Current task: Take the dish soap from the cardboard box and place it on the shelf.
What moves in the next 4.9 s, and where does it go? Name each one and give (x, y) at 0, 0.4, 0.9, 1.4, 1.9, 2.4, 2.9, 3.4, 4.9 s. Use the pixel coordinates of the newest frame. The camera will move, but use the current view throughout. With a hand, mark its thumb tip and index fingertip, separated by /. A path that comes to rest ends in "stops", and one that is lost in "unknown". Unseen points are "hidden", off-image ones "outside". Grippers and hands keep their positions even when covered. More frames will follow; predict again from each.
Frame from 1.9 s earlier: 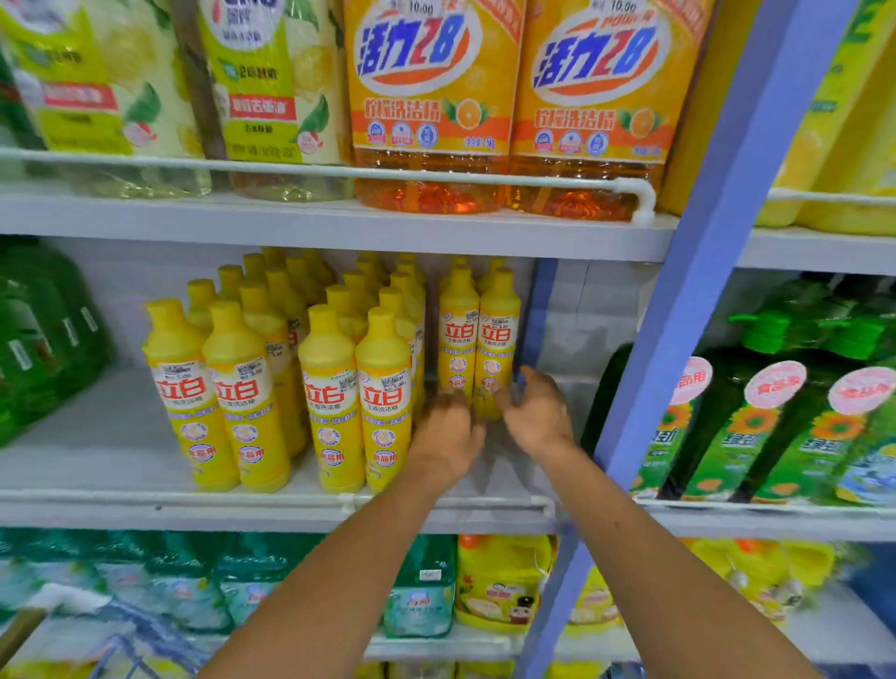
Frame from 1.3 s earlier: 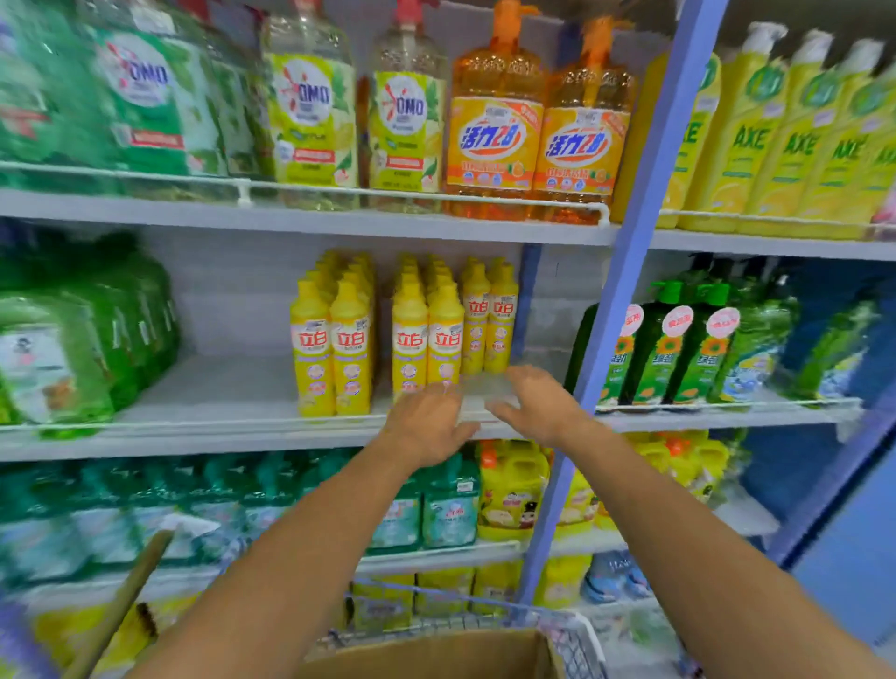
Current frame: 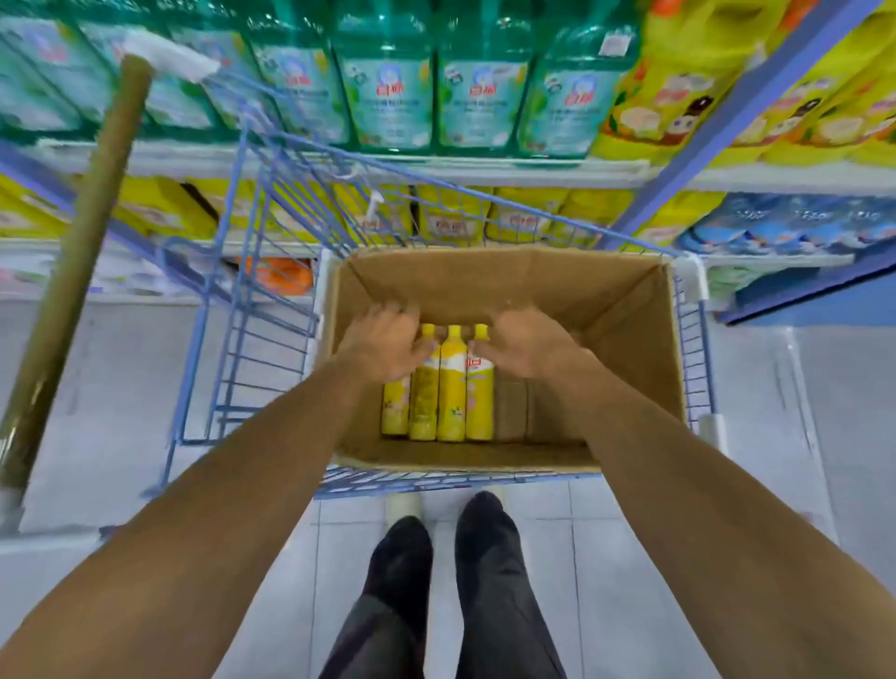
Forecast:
yellow dish soap bottle: (452, 386) (452, 386) (453, 388) (455, 384) (461, 383) (549, 197) hidden outside outside
yellow dish soap bottle: (480, 386) (480, 386) (479, 383) (482, 386) (491, 374) (636, 184) hidden outside outside
left hand: (433, 343)/(409, 323) (461, 351)/(445, 337) (465, 340)/(451, 326) (472, 344)/(458, 330) (474, 346)/(469, 342) (606, 60)/(581, 48) unknown
right hand: (467, 347)/(495, 340) (471, 358)/(491, 354) (470, 349)/(481, 345) (476, 356)/(488, 340) (480, 359)/(497, 336) (621, 126)/(665, 64) unknown

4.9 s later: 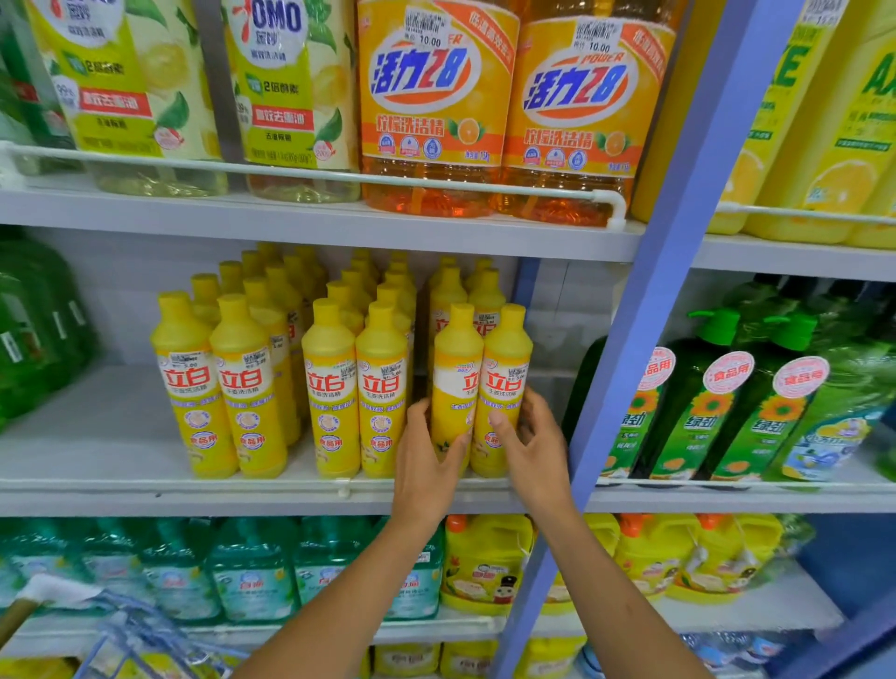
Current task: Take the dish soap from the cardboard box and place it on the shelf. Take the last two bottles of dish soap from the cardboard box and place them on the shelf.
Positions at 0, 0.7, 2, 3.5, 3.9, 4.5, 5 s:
yellow dish soap bottle: (455, 384) (456, 374) (447, 343) (447, 345) (452, 363) stops
yellow dish soap bottle: (500, 391) (500, 384) (487, 353) (486, 351) (491, 363) stops
left hand: (470, 433)/(438, 402) (473, 427)/(444, 407) (459, 392)/(433, 375) (465, 423)/(439, 402) (462, 493)/(443, 446) outside/(161, 631) outside
right hand: (493, 413)/(514, 386) (484, 419)/(513, 397) (467, 386)/(491, 373) (472, 390)/(493, 383) (470, 461)/(487, 433) outside/(257, 596) outside

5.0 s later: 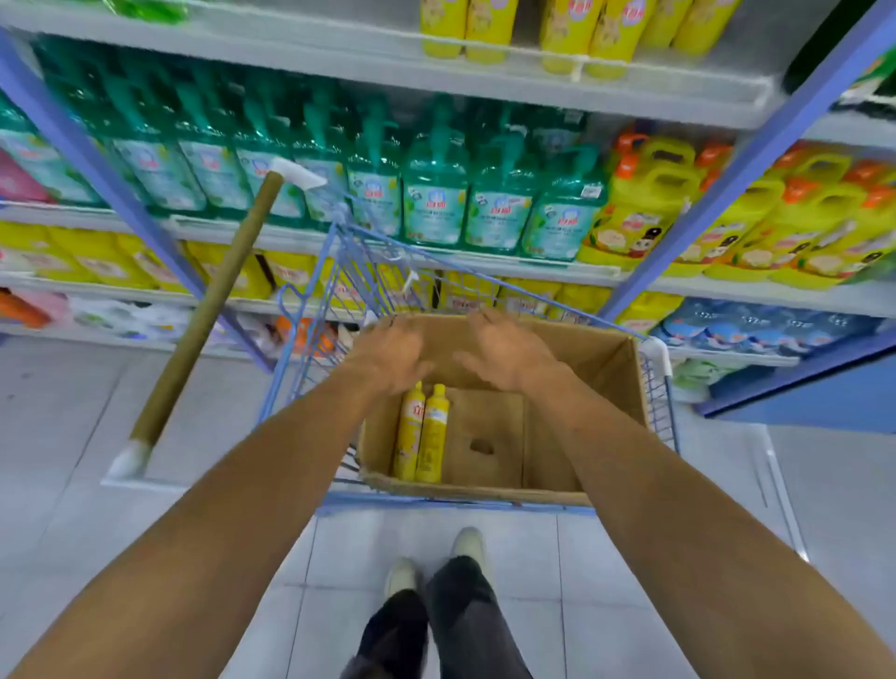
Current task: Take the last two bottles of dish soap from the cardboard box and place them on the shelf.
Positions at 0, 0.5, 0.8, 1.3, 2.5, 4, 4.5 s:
yellow dish soap bottle: (409, 433) (409, 433) (409, 439) (414, 436) (525, 278) outside outside
yellow dish soap bottle: (433, 435) (433, 435) (433, 435) (440, 430) (571, 278) outside outside
left hand: (432, 361)/(413, 326) (431, 397)/(416, 389) (434, 397)/(421, 390) (434, 406)/(424, 395) (544, 245)/(538, 222) outside outside
right hand: (456, 351)/(474, 314) (451, 406)/(462, 398) (437, 414)/(451, 411) (440, 415)/(450, 408) (561, 260)/(574, 227) outside outside

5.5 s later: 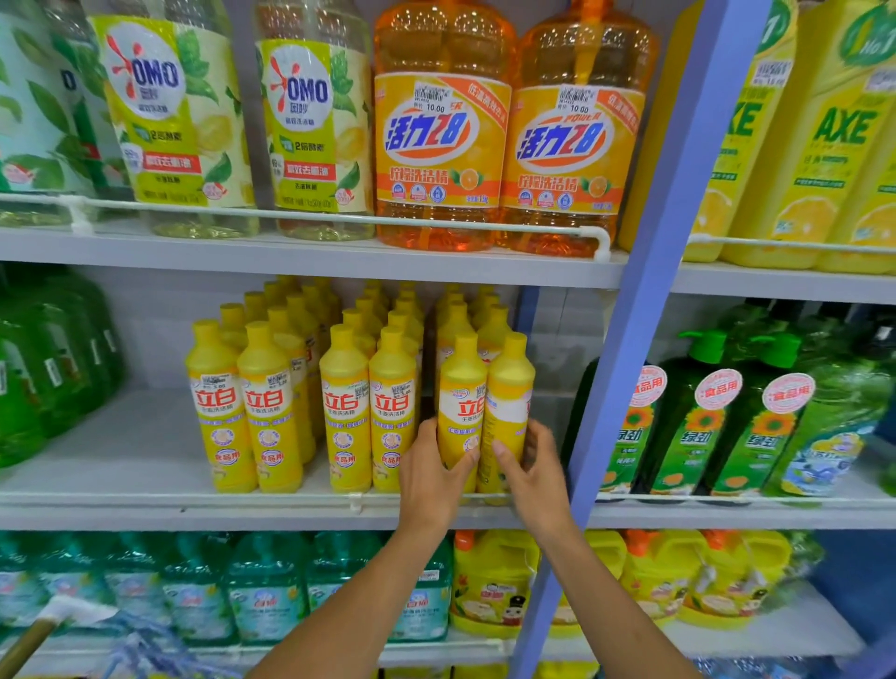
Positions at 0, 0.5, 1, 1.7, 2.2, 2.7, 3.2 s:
yellow dish soap bottle: (461, 410) (458, 408) (455, 404) (456, 397) (455, 389) stops
yellow dish soap bottle: (505, 413) (500, 411) (498, 410) (498, 403) (497, 395) stops
left hand: (478, 447)/(448, 423) (471, 445)/(441, 417) (471, 442)/(445, 422) (470, 445)/(448, 434) (469, 434)/(445, 421) (468, 434)/(443, 419) (470, 452)/(455, 444)

